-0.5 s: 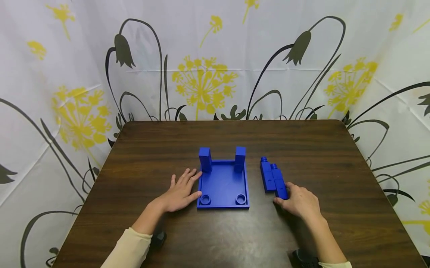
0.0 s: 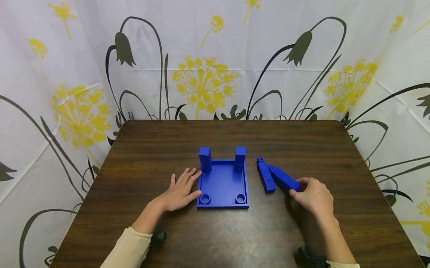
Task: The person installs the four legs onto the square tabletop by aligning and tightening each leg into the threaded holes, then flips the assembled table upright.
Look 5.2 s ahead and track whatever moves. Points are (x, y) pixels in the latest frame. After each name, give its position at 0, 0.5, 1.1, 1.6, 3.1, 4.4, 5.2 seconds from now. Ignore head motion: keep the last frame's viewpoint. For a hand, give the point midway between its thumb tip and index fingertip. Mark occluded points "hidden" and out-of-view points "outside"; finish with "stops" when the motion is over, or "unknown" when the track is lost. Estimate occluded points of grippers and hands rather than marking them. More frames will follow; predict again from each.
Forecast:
blue square table leg: (285, 179) (289, 158) (212, 186) (207, 191) stops
right hand: (284, 186) (280, 158) (205, 181) (195, 186) stops

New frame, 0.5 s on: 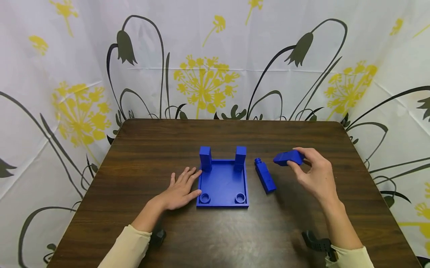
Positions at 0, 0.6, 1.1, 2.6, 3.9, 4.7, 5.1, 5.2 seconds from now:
blue square table leg: (289, 158) (212, 185) (207, 190) (204, 191) stops
right hand: (280, 158) (205, 180) (195, 185) stops

